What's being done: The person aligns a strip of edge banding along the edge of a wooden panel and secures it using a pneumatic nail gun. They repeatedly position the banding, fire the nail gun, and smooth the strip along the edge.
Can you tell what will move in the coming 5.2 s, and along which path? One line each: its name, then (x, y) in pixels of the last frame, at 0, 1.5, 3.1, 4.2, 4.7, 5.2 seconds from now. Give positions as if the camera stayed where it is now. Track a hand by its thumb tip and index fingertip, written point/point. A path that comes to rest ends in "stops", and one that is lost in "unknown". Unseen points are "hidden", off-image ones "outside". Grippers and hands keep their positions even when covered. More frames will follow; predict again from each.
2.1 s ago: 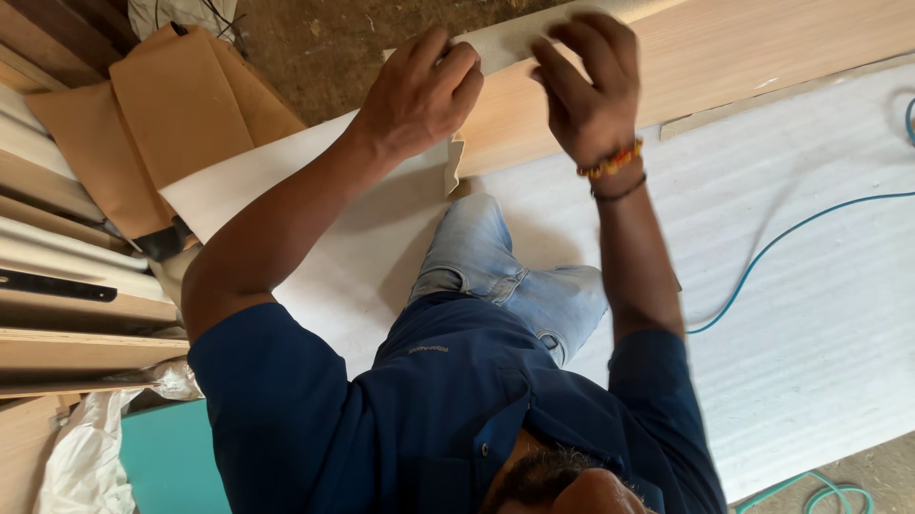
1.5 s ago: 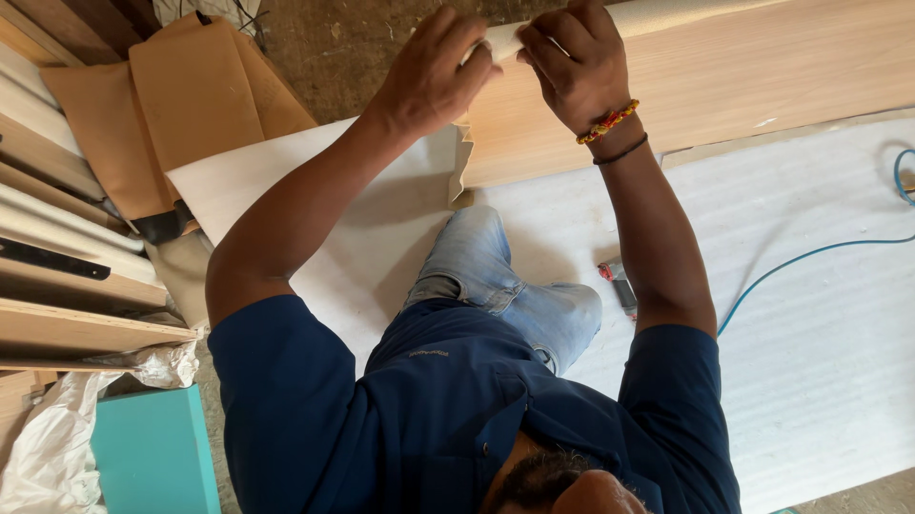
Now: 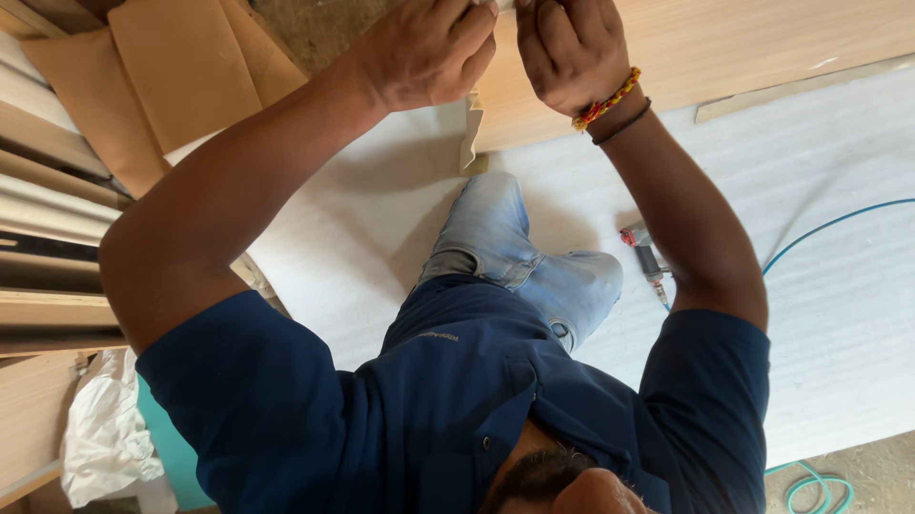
grey and red pneumatic nail gun: (645, 253) (645, 253) (617, 173) (541, 146) (619, 146) (650, 111)
cream edge banding strip: (505, 6) (515, 16) (469, 95) hidden (520, 42) (469, 62)
left hand: (467, 46)/(458, 31) (527, 33)/(501, 5) (487, 62)/(464, 55) unknown
right hand: (544, 18)/outside (529, 30)/(524, 17) (626, 200)/(615, 190) (510, 174)/(518, 167) (582, 178)/(604, 169) (608, 144)/(641, 142)

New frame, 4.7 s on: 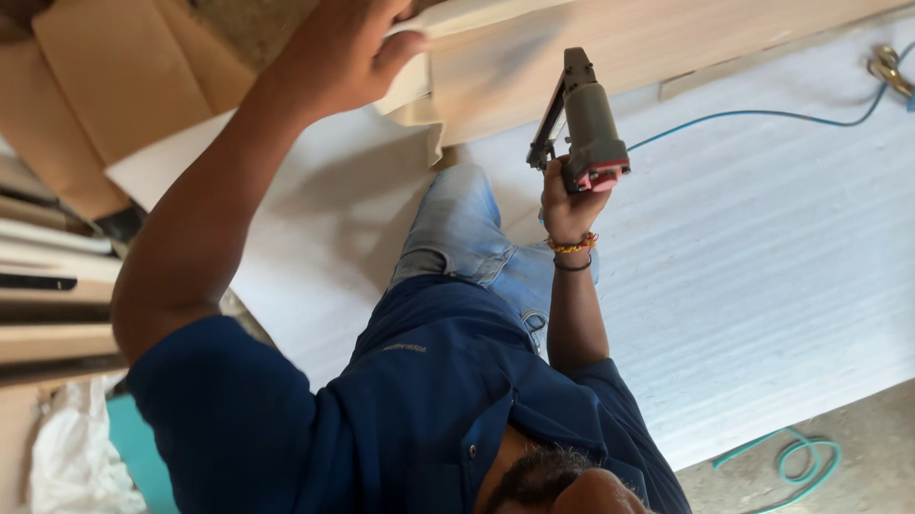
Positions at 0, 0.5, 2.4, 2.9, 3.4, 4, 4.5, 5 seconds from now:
grey and red pneumatic nail gun: (586, 126) (609, 86) (627, 228) stops
cream edge banding strip: (465, 16) (406, 40) (450, 3) outside outside outside outside outside
left hand: (419, 43)/(423, 1) (586, 9)/outside outside outside outside outside outside outside
right hand: (551, 162)/(573, 152) (575, 125)/(609, 120) outside unknown

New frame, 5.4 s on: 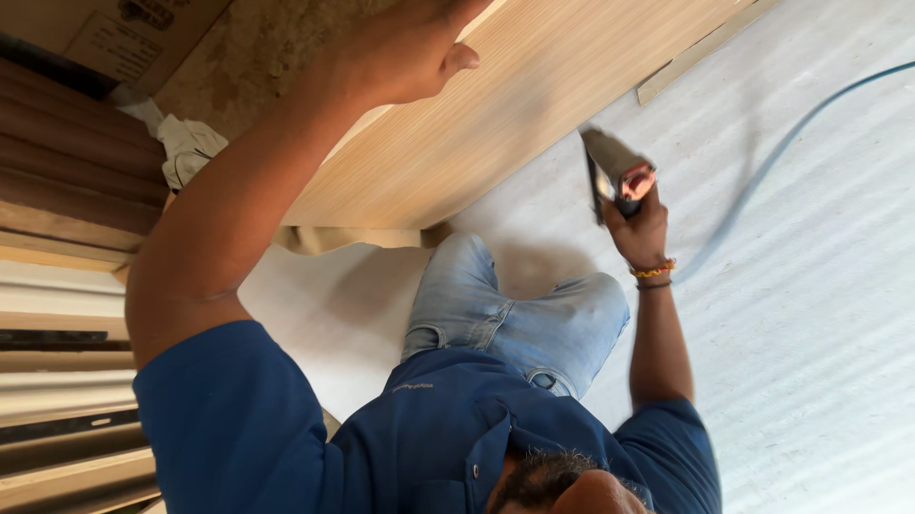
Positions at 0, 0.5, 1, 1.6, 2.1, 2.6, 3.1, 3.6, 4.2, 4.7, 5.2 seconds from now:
grey and red pneumatic nail gun: (615, 171) (538, 116) (525, 121) (482, 177) (469, 180) (449, 168) (440, 171) (458, 177) (443, 167) (438, 169) (437, 161)
cream edge banding strip: (483, 17) (504, 7) (499, 10) (391, 107) (398, 87) (375, 67) (357, 76) (371, 107) (344, 92) (338, 93) (344, 101)
left hand: (471, 61)/outside (458, 54)/outside (454, 62)/outside (416, 19)/(420, 14) (378, 110)/(398, 68) (335, 100)/(335, 93) (343, 119)/(351, 111) (341, 52)/(351, 47) (301, 136)/(302, 114) (304, 140)/(299, 127) (320, 146)/(311, 133)
right hand: (610, 202)/(628, 181) (524, 156)/(537, 141) (514, 162)/(529, 144) (475, 213)/(482, 206) (465, 214)/(480, 184) (448, 201)/(464, 167) (443, 202)/(459, 170) (455, 212)/(469, 175) (446, 200)/(458, 165) (440, 200)/(453, 166) (441, 200)/(458, 157)

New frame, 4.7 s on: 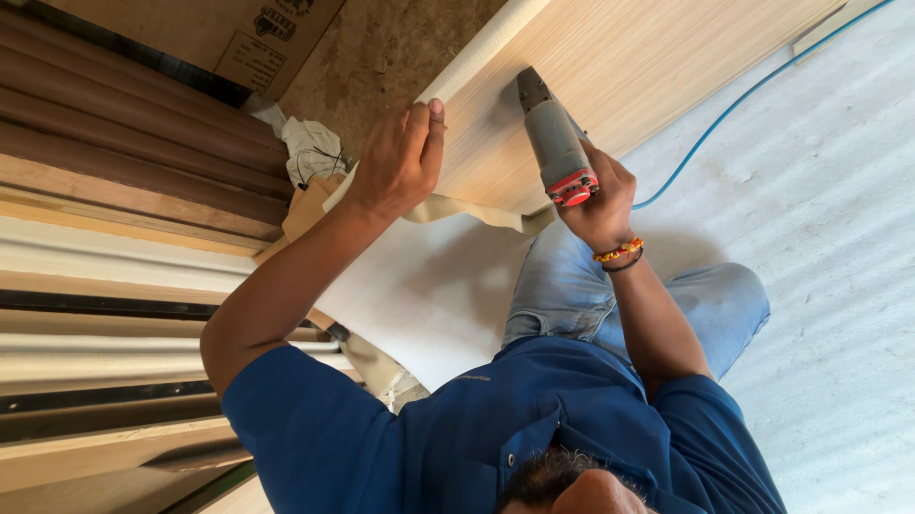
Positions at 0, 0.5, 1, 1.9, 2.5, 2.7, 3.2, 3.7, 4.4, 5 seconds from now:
grey and red pneumatic nail gun: (556, 143) (558, 132) (554, 145) (538, 170) (522, 139) (519, 137) (514, 134) (735, 126) outside outside
cream edge banding strip: (465, 69) (474, 75) (479, 82) (513, 48) (500, 26) (509, 17) (507, 14) outside outside outside
left hand: (432, 118)/(430, 105) (450, 122)/(442, 109) (471, 40)/(487, 61) (480, 96)/(488, 17) (466, 82)/outside (462, 81)/outside (460, 81)/outside outside outside outside
right hand: (557, 176)/(574, 138) (562, 174)/(586, 126) (558, 184)/(575, 135) (540, 202)/(557, 165) (529, 182)/(540, 129) (528, 180)/(537, 128) (518, 173)/(532, 123) (728, 170)/(772, 125) outside outside

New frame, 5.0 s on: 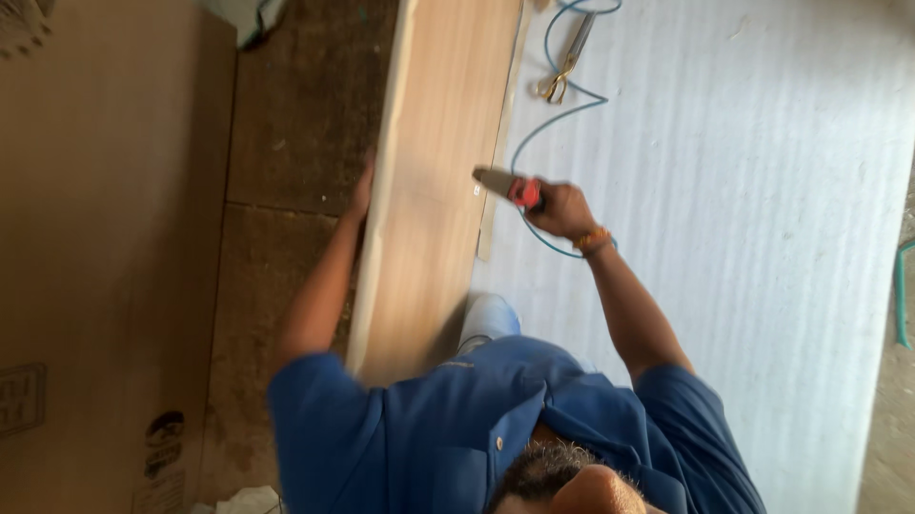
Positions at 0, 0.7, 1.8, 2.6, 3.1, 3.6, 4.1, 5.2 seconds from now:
grey and red pneumatic nail gun: (510, 187) (469, 123) (451, 1) (449, 24) (445, 32) (437, 145) (448, 128) (445, 109)
cream edge banding strip: (383, 164) (412, 51) (377, 99) (372, 115) (368, 125) (346, 139) (353, 182) (356, 103)
left hand: (375, 142)/(405, 139) outside (403, 13)/outside (397, 28)/outside (393, 43)/(379, 5) (349, 65)/(375, 82) (378, 94)/(362, 63) (359, 114)/(339, 93)
right hand: (529, 212)/(523, 189) (495, 131)/(493, 123) (482, 34)/(491, 25) (481, 55)/(486, 46) (474, 59)/(480, 50) (460, 166)/(457, 150) (467, 148)/(469, 133) (466, 131)/(470, 120)

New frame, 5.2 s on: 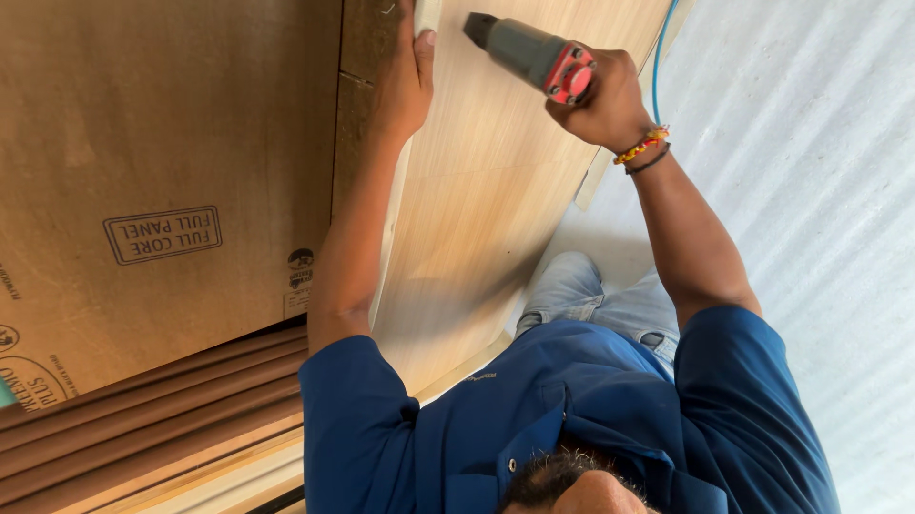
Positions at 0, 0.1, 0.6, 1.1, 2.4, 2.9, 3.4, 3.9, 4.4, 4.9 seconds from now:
grey and red pneumatic nail gun: (532, 57) (516, 61) (499, 77) (534, 79) (494, 197) (498, 200) (487, 175) (493, 159) (475, 170) (475, 165)
cream edge banding strip: (427, 17) (426, 24) (433, 34) (429, 53) (411, 159) (423, 131) (420, 126) (415, 118) stops
left hand: (425, 42)/(407, 2) (430, 39)/outside (440, 61)/(415, 5) (424, 74)/(413, 41) (424, 130)/(459, 118) (413, 143)/(409, 99) (430, 155)/(410, 105) (422, 151)/(403, 116) (414, 156)/(414, 154) (427, 152)/(423, 146)
right hand: (558, 93)/(566, 78) (544, 95)/(551, 77) (527, 108)/(522, 78) (551, 113)/(555, 96) (518, 220)/(512, 192) (527, 222)/(516, 194) (516, 198)/(505, 164) (516, 185)/(508, 148) (503, 192)/(492, 156) (507, 183)/(498, 153)

